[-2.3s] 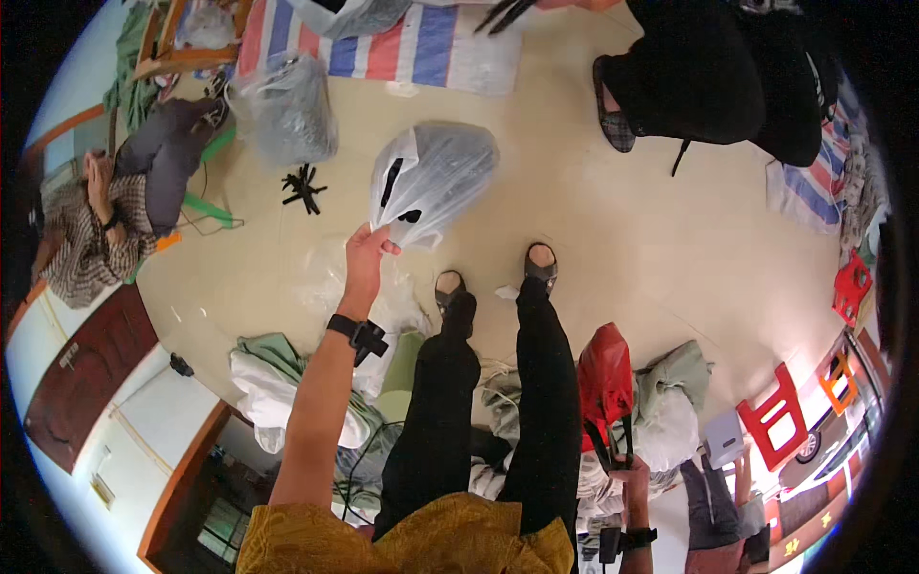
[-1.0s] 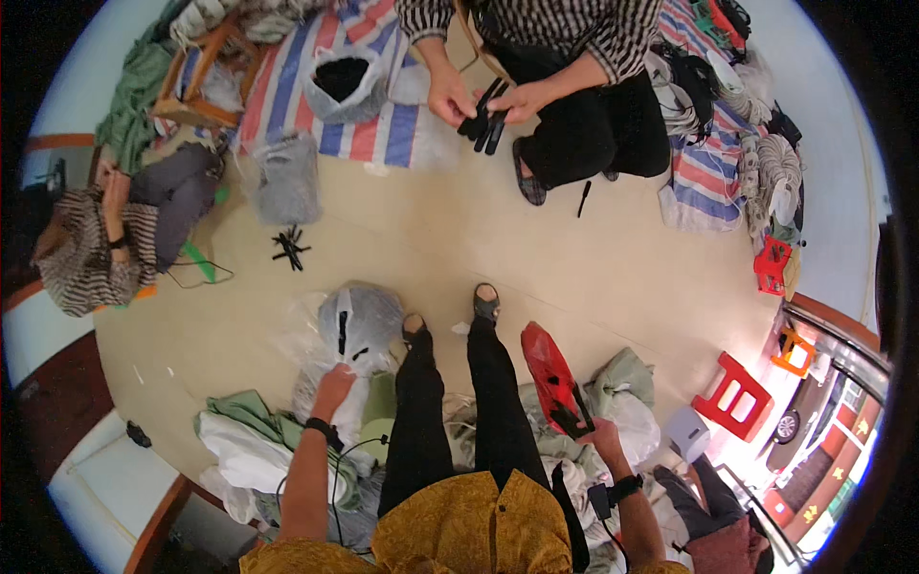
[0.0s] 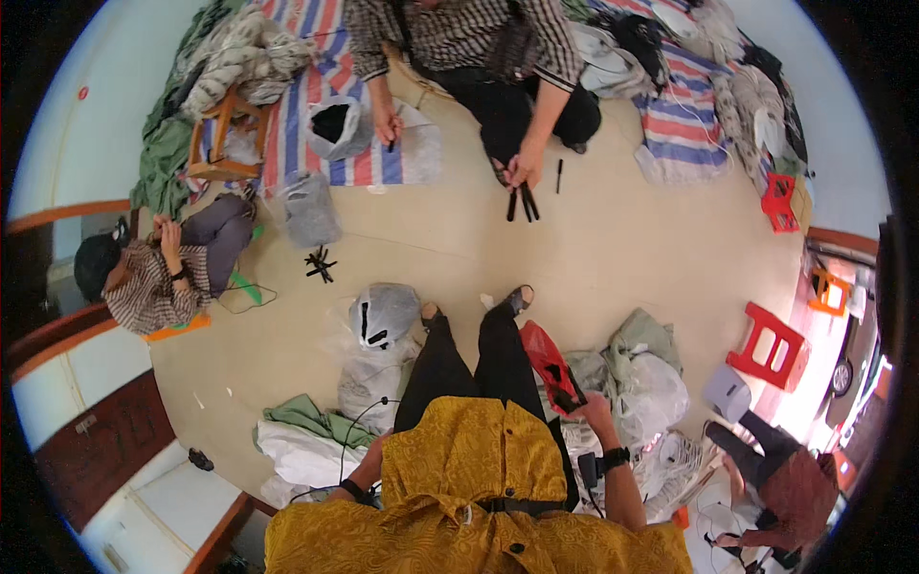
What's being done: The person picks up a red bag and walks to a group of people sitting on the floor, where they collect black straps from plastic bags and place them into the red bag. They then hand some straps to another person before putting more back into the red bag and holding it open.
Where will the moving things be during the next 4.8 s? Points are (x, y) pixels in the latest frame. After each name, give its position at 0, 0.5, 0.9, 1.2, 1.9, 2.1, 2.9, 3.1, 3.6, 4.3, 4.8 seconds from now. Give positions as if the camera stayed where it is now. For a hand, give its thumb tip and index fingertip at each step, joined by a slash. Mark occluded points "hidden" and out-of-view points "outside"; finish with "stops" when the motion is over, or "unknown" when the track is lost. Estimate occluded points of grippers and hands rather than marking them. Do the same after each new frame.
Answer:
red tote bag with black handles: (549, 364) (603, 325) (617, 309) (602, 325) (566, 314) (562, 307) (554, 300) (543, 283) (491, 242) (496, 232) (474, 231)
bunch of black straps: (521, 199) (521, 199) (521, 199) (521, 199) (427, 164) (422, 173) (447, 242) (477, 262) (518, 294) (501, 283) (505, 272)
left hand: (393, 436)/(407, 435) (416, 416)/(431, 415) (429, 399)/(433, 401) (408, 280)/(414, 289) (430, 236)/(414, 221) (427, 234)/(419, 224) (459, 269)/(480, 266) (487, 283)/(507, 281) (528, 303)/(546, 316) (503, 299)/(526, 313) (503, 298)/(523, 312)
right hand: (570, 414)/(576, 402) (616, 374)/(617, 359) (634, 358)/(636, 345) (630, 372)/(631, 359) (604, 385)/(606, 370) (601, 381)/(602, 371) (591, 345)/(585, 329) (577, 316)/(564, 299) (524, 285)/(521, 279) (506, 282)/(499, 270) (486, 274)/(478, 265)

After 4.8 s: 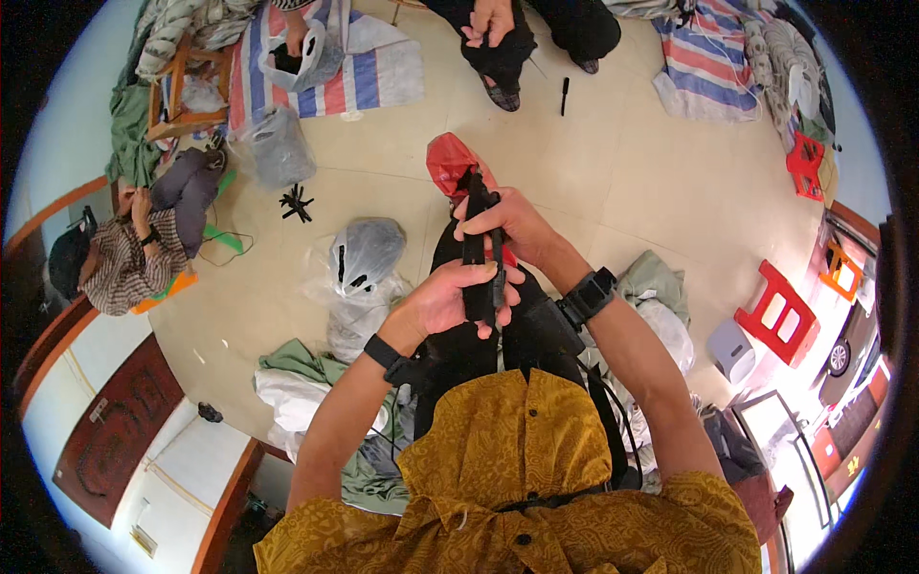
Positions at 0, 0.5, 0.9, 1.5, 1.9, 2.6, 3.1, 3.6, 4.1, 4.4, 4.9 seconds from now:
red tote bag with black handles: (454, 166) (437, 128) (410, 90) (421, 90) (471, 98) (587, 215) (590, 215) (580, 217) (590, 217) (579, 210) (465, 241)
bunch of black straps: (481, 254) (450, 190) (437, 145) (442, 148) (470, 169) (491, 121) (498, 107) (484, 101) (504, 95) hidden hidden
left hand: (489, 261)/(517, 277) (424, 199)/(456, 199) (417, 166)/(437, 174) (424, 177)/(447, 176) (455, 199)/(473, 200) (490, 139)/(495, 146) (496, 125)/(502, 135) (483, 121)/(491, 130) (491, 115)/(497, 125) (558, 292)/(553, 290) (505, 309)/(487, 297)
right hand: (469, 225)/(460, 211) (442, 155)/(441, 149) (429, 113)/(431, 109) (433, 115)/(434, 120) (472, 131)/(472, 140) (596, 225)/(586, 231) (611, 241)/(598, 243) (602, 241)/(588, 245) (617, 227)/(603, 229) (608, 218)/(590, 218) (497, 246)/(490, 247)

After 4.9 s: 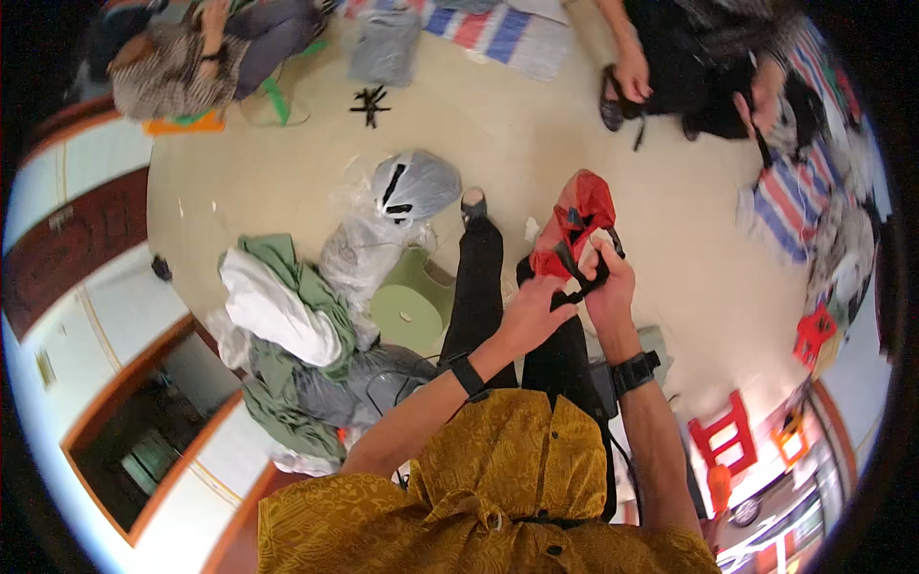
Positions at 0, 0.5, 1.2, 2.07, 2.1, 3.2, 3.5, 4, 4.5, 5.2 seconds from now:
red tote bag with black handles: (574, 222) (450, 218) (518, 237) (502, 229) (505, 229) (535, 246) (561, 271) (607, 287) (619, 285) (630, 315)
translucent plastic bag of black straps: (414, 187) (414, 187) (412, 191) (407, 196) (409, 196) (397, 222) (401, 224) (391, 221) stops
left hand: (572, 305)/(557, 285) (420, 291)/(428, 296) (401, 213)/(408, 217) (391, 220)/(387, 213) (388, 224)/(385, 217) (403, 252)/(403, 246) (442, 254)/(441, 246) (457, 181)/(456, 177) (536, 105)/(532, 107) (616, 87)/(620, 94)
right hand: (603, 243)/(593, 240) (506, 226)/(497, 228) (550, 270)/(549, 271) (551, 267)/(549, 267) (551, 267)/(550, 266) (555, 300)/(551, 293) (566, 320)/(562, 313) (617, 330)/(612, 324) (626, 341)/(623, 334) (631, 364)/(629, 361)

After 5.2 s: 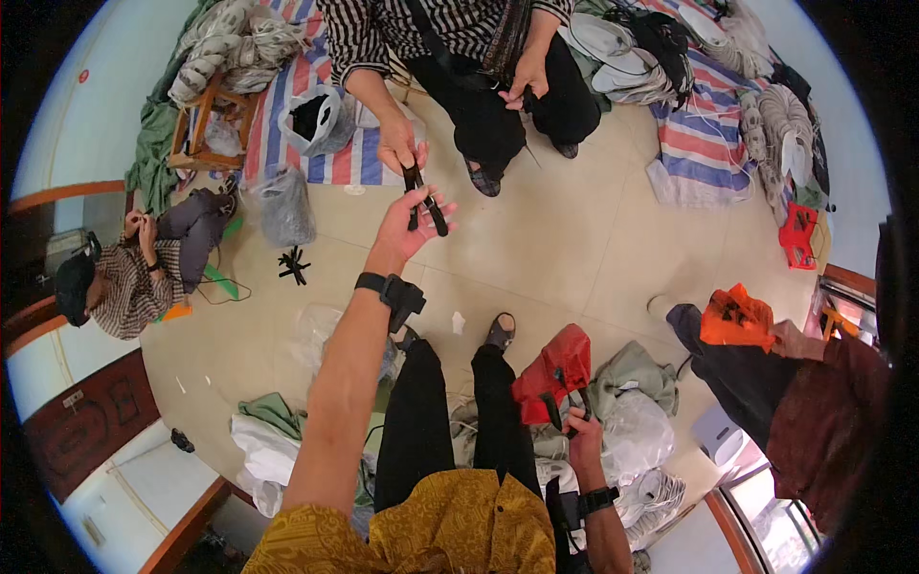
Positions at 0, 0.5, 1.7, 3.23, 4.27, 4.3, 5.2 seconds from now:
red tote bag with black handles: (554, 373) (534, 354) (462, 365) (457, 359) (458, 359) (456, 360) (437, 372)
translucent plastic bag of black straps: (343, 363) (343, 363) (343, 363) (347, 365) (362, 359) stops
bunch of black straps: (422, 201) (374, 268) (343, 380) (359, 395) (351, 378) (350, 379) (357, 378)
left hand: (423, 188)/(435, 188) (381, 281)/(396, 257) (342, 374)/(345, 371) (368, 400)/(372, 398) (357, 384)/(353, 382) (354, 387)/(348, 385) (368, 391)/(362, 394)
right hand: (573, 418)/(571, 414) (566, 398)/(567, 399) (508, 403)/(509, 399) (498, 396)/(498, 396) (495, 403)/(497, 394) (493, 404)/(495, 395) (472, 418)/(479, 409)

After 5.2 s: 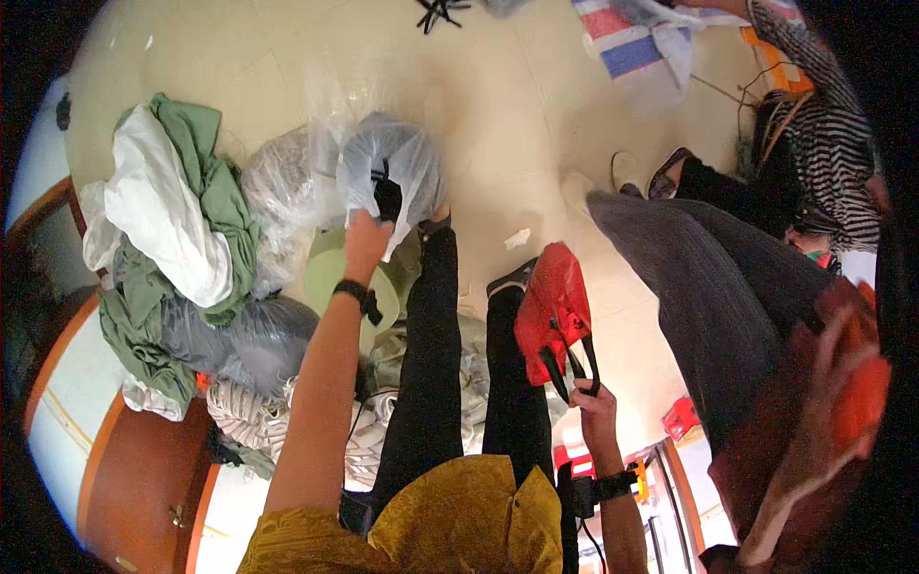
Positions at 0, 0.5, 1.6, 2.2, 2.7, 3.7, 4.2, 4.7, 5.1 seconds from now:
red tote bag with black handles: (553, 309) (549, 375) (685, 496) (730, 498) (744, 465) (689, 490) (662, 530) (651, 541) (636, 550)
left hand: (389, 225)/(369, 218) (368, 435)/(378, 426) (615, 477)/(622, 450) (769, 476)/(757, 475) (764, 507)/(757, 491) (734, 565)/(724, 543) (706, 566)/(693, 551) (686, 561)/(675, 555) (662, 565)/(654, 564)
right hand: (579, 395)/(575, 384) (585, 445)/(584, 430) (675, 506)/(681, 493) (695, 521)/(698, 517) (695, 478)/(694, 470) (675, 413)/(671, 412) (666, 481)/(675, 475) (658, 510)/(667, 502) (644, 523)/(647, 516)

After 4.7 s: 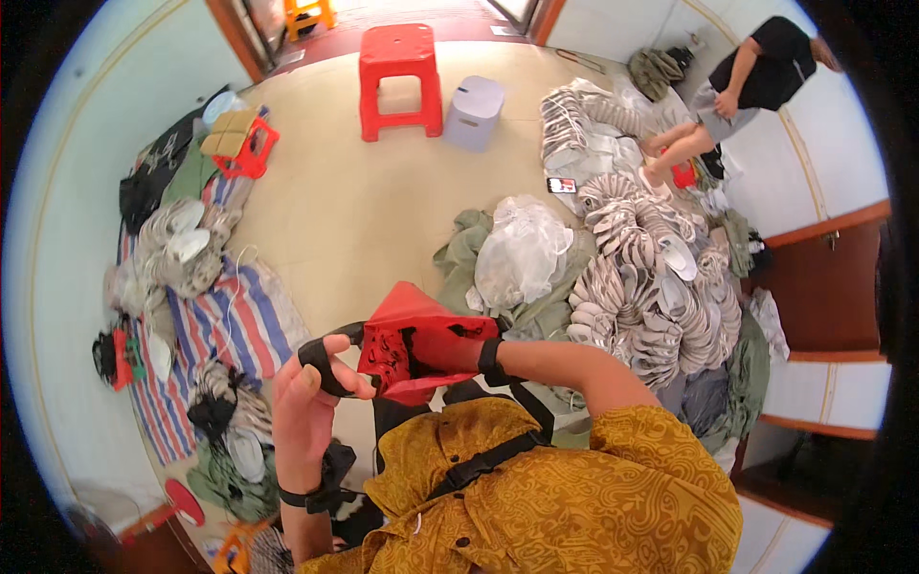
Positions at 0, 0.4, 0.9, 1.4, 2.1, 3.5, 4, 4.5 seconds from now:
red tote bag with black handles: (419, 344) (403, 190) (500, 98) (563, 66) (588, 67) (604, 125) (601, 99) (609, 123)
left hand: (303, 367)/(339, 339) (299, 119)/(331, 123) (481, 12)/(495, 30) outside/(575, 14) (616, 8)/(618, 22) (642, 91)/(633, 95) (637, 70)/(630, 75) (646, 92)/(639, 101)
right hand: (397, 354)/(379, 359) (375, 218)/(362, 218) (481, 123)/(472, 119) (542, 89)/(537, 88) (575, 106)/(576, 108) (552, 129)/(559, 139) (555, 96)/(553, 111) (564, 138)/(562, 137)

